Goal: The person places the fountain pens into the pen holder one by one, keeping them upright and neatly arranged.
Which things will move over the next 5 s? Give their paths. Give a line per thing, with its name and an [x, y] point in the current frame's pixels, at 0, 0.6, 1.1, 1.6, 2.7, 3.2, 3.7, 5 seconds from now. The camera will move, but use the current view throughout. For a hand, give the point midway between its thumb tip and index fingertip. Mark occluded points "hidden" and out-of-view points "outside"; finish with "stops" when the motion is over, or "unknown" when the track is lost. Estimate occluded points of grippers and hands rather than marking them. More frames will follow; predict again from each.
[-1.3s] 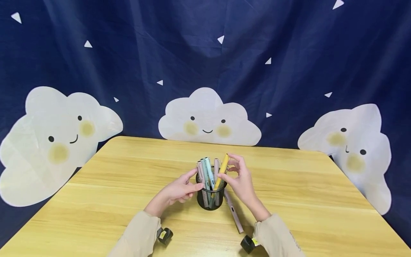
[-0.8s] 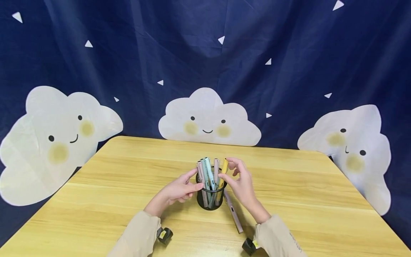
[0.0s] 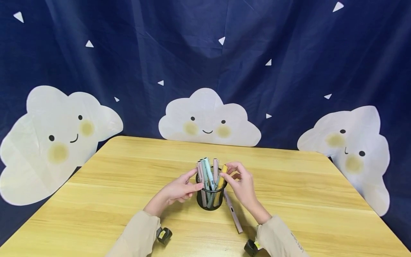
right hand: [222, 171] [223, 171] [226, 171] [232, 168] [231, 178] [227, 184] [226, 189] [223, 198]

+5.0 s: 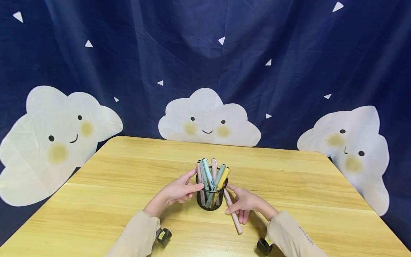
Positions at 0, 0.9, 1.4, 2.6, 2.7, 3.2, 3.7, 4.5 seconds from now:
pale pink fountain pen: [233, 211] [235, 214] [236, 210] [244, 187] [244, 183] [243, 167] [238, 163] [226, 173]
right hand: [223, 198] [227, 204] [228, 200] [238, 177] [239, 173] [244, 158] [244, 153] [231, 161]

